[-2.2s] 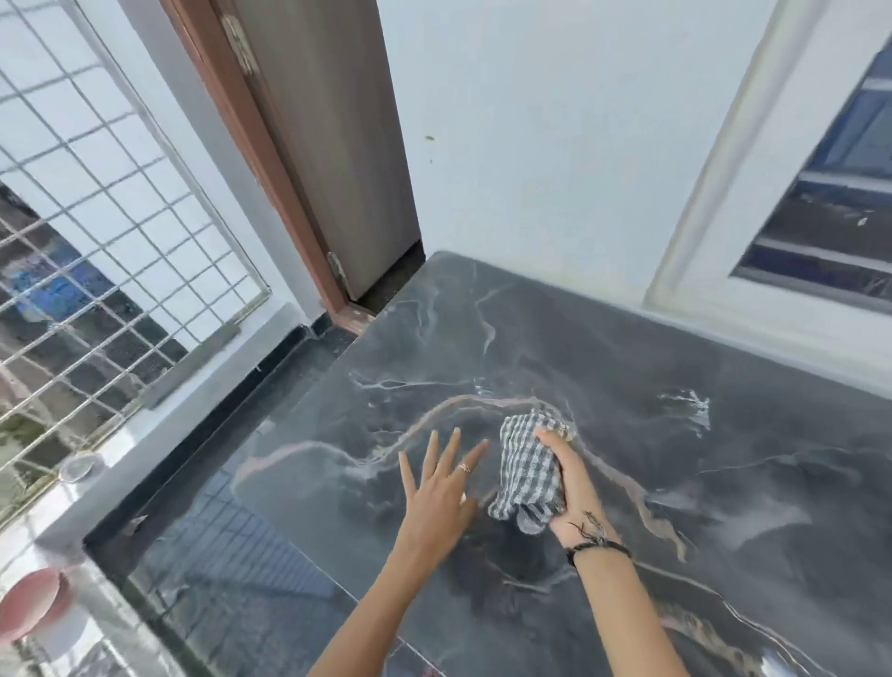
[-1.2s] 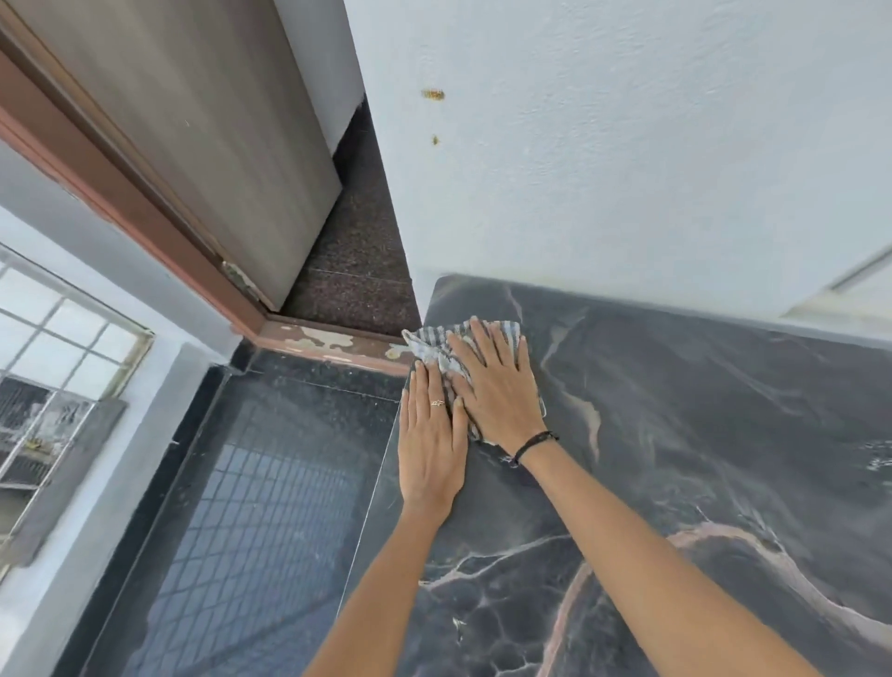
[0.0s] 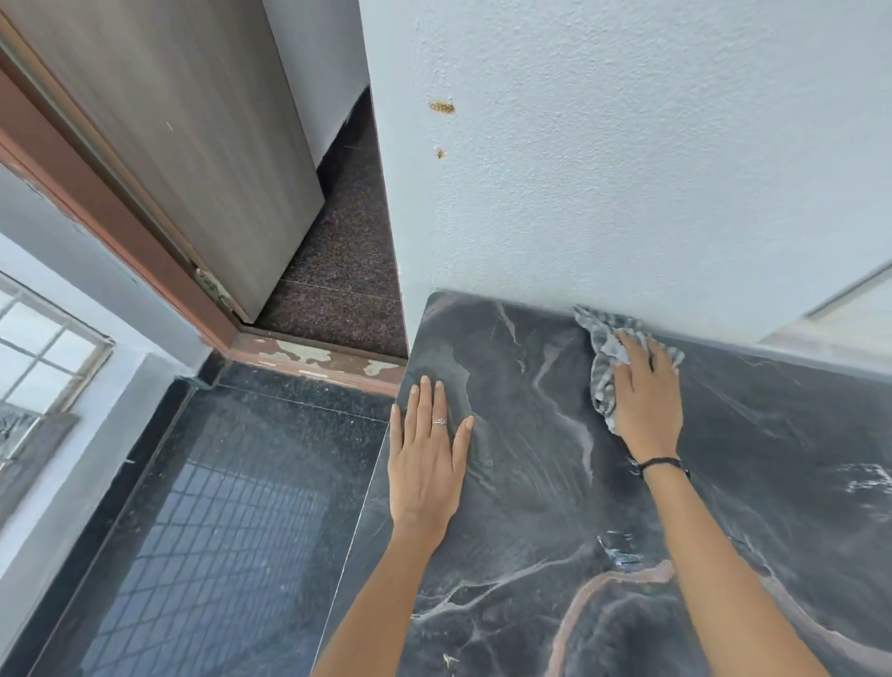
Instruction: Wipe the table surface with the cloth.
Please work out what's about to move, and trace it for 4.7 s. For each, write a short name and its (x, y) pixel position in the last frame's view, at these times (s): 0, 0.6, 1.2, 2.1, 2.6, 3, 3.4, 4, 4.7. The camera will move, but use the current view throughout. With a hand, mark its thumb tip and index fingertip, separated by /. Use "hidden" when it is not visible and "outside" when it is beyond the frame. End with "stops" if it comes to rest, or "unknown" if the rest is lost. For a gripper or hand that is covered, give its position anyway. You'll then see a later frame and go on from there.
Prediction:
grey and white checkered cloth: (616, 360) (523, 393) (525, 410) (739, 416) (689, 419) (660, 362) (785, 440) (880, 521) outside
left hand: (463, 414)/(434, 391) (464, 417)/(437, 377) (481, 423)/(469, 386) (597, 428)/(578, 388) (602, 429)/(581, 387) (598, 428)/(575, 386) (608, 432)/(581, 387) (751, 459)/(736, 415) (809, 471)/(780, 418)
right hand: (625, 364)/(622, 334) (527, 417)/(515, 380) (522, 440)/(513, 400) (733, 441)/(727, 407) (688, 444)/(672, 404) (639, 376)/(637, 337) (786, 464)/(771, 427) (883, 558)/(851, 506) outside

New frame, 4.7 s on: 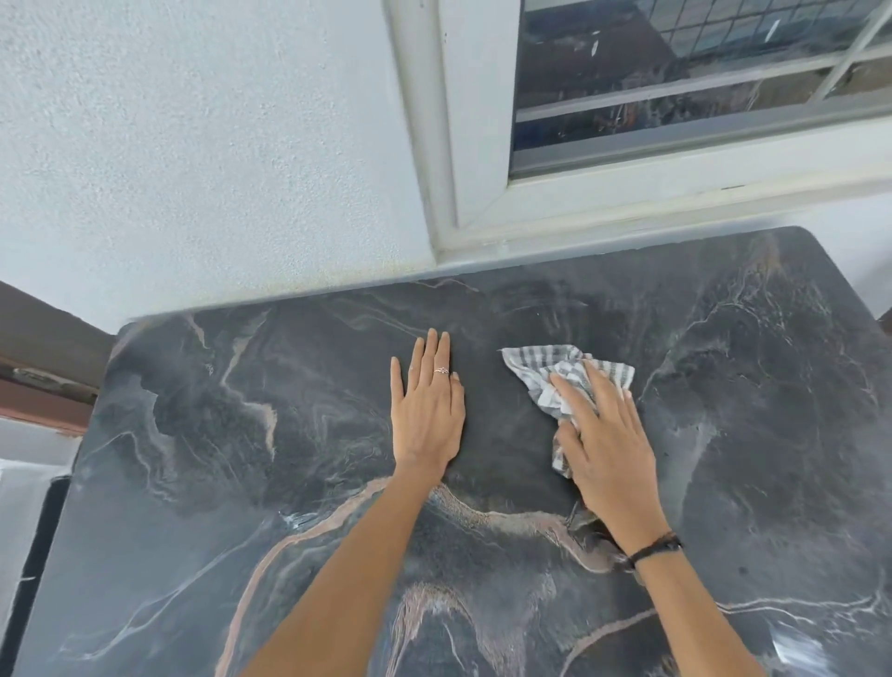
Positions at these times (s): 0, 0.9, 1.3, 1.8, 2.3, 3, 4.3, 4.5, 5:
grey and white checkered cloth: (569, 388) (573, 284) (469, 359) (442, 344) (605, 336) (734, 344) (689, 259) (584, 270) (769, 331)
left hand: (452, 375)/(440, 333) (457, 363)/(429, 324) (453, 358)/(420, 317) (441, 359)/(415, 319) (456, 377)/(459, 337) (502, 385)/(526, 348) (601, 339)/(589, 298) (587, 346)/(594, 286) (632, 330)/(624, 299)
right hand: (568, 418)/(556, 378) (554, 311)/(558, 281) (469, 394)/(447, 363) (434, 373)/(419, 342) (582, 359)/(584, 326) (726, 365)/(713, 338) (682, 279)/(671, 256) (577, 289)/(558, 267) (772, 355)/(752, 329)

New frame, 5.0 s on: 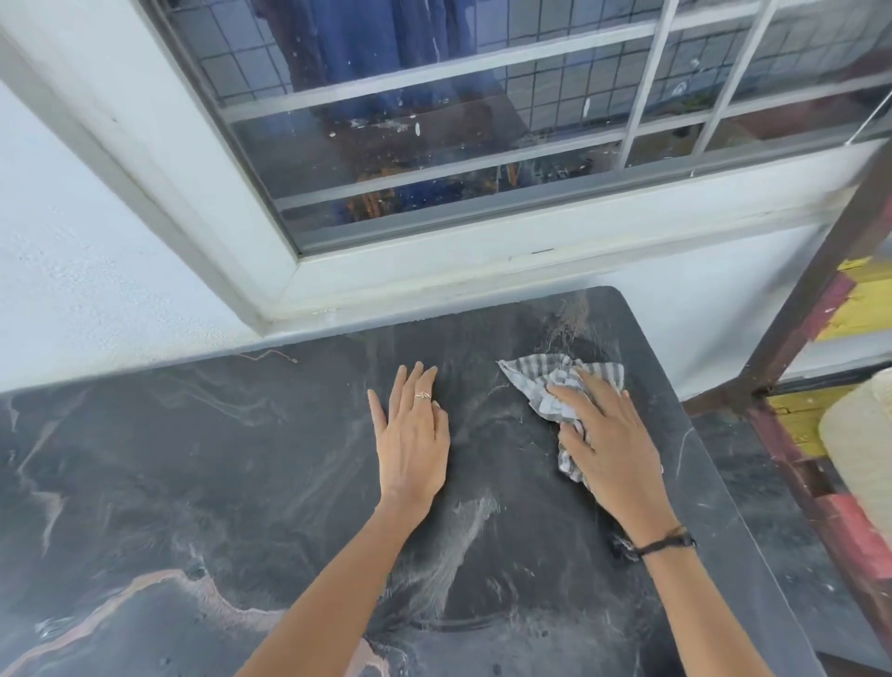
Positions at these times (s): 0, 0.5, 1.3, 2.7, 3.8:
grey and white checkered cloth: (564, 394) (574, 327) (596, 314) (576, 533) (312, 660)
left hand: (426, 398)/(428, 365) (522, 396)/(507, 358) (528, 399)/(511, 358) (401, 582)/(417, 527) (204, 673)/(218, 595)
right hand: (565, 419)/(552, 391) (569, 343)/(563, 316) (592, 329)/(585, 303) (543, 571)/(554, 522) outside/(311, 654)

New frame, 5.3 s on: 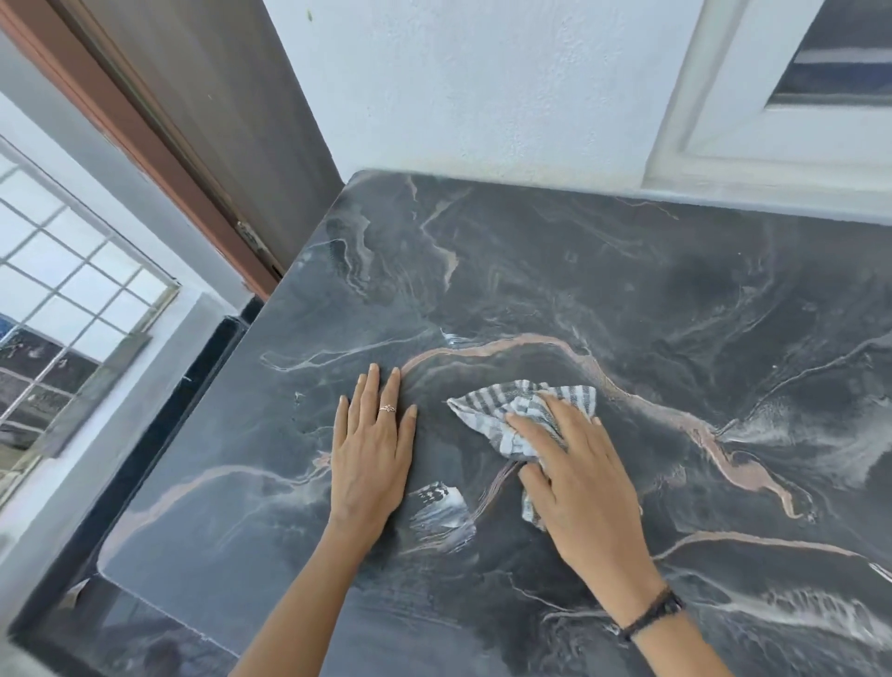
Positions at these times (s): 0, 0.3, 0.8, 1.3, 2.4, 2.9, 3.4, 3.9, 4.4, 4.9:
grey and white checkered cloth: (525, 423) (469, 307) (474, 353) (340, 368) (260, 375) (317, 393) (260, 449) (205, 403) (400, 409) (367, 480)
left hand: (410, 409)/(392, 365) (399, 398)/(376, 358) (295, 387)/(280, 356) (291, 393)/(276, 359) (250, 390)/(233, 353) (245, 483)/(222, 448) (215, 489)/(194, 445) (218, 479)/(180, 447) (252, 479)/(250, 432) (256, 483)/(257, 436)
right hand: (534, 458)/(516, 419) (456, 330)/(450, 307) (480, 367)/(462, 337) (346, 393)/(326, 367) (264, 404)/(245, 372) (333, 403)/(303, 387) (279, 471)/(243, 461) (214, 420)/(192, 405) (417, 427)/(384, 401) (382, 522)/(358, 476)

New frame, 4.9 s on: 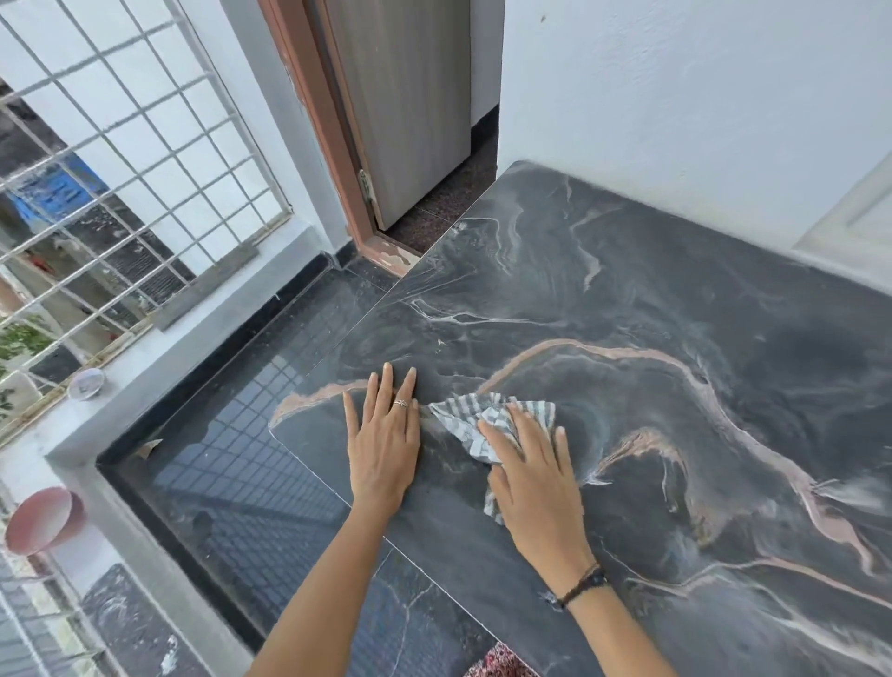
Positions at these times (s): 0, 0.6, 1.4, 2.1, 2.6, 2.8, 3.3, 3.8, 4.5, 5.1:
grey and white checkered cloth: (495, 430) (521, 425) (541, 446) (684, 500) (858, 523) (724, 539) (832, 552) outside outside outside
left hand: (410, 403)/(408, 367) (432, 412)/(433, 383) (514, 433)/(507, 390) (660, 496)/(639, 448) (668, 506)/(644, 456) (657, 507)/(639, 455) (649, 509)/(644, 466) outside/(853, 595) outside/(855, 611) outside
right hand: (500, 467)/(487, 425) (497, 473)/(502, 423) (513, 490)/(504, 444) (671, 538)/(669, 484) (830, 544)/(833, 502) (717, 581)/(708, 524) (792, 578)/(804, 531) outside outside outside

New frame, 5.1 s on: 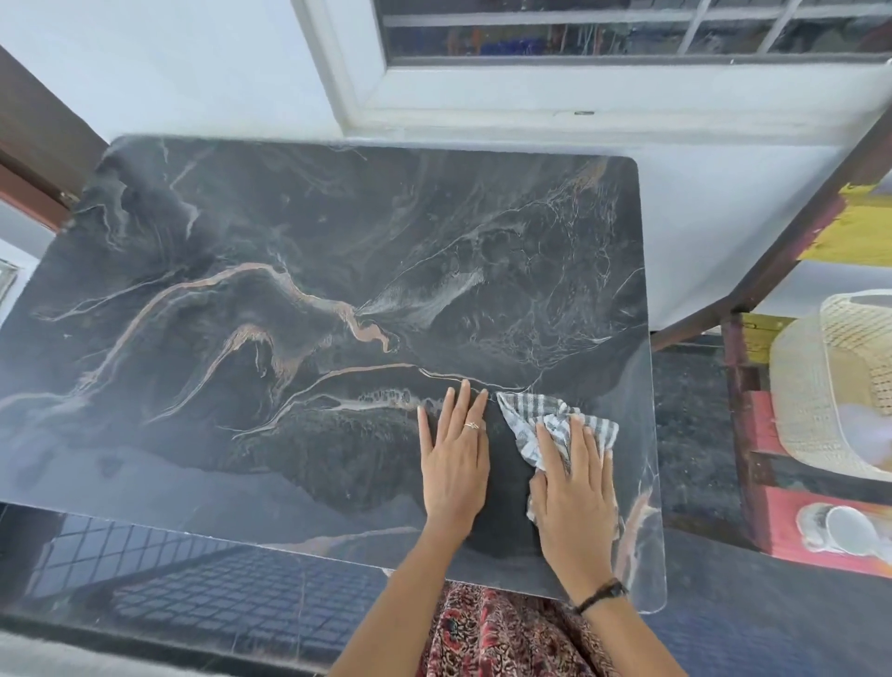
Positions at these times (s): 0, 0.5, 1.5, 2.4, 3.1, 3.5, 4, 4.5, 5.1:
grey and white checkered cloth: (556, 433) (609, 376) (632, 494) (504, 512) (299, 413) (254, 462) (257, 387) (96, 430) (85, 441)
left hand: (477, 426)/(478, 394) (505, 445)/(519, 412) (501, 455)/(515, 429) (246, 503)/(248, 458) (161, 466)/(176, 429) (137, 459)/(154, 425) (116, 455)/(130, 422) (39, 445)/(60, 412) outside/(20, 417)
right hand: (547, 470)/(547, 430) (598, 410)/(602, 373) (612, 531)/(619, 489) (487, 542)/(496, 496) (297, 448)/(298, 408) (209, 505)/(245, 464) (242, 420)/(261, 388) (65, 466)/(87, 426) (44, 474)/(83, 437)

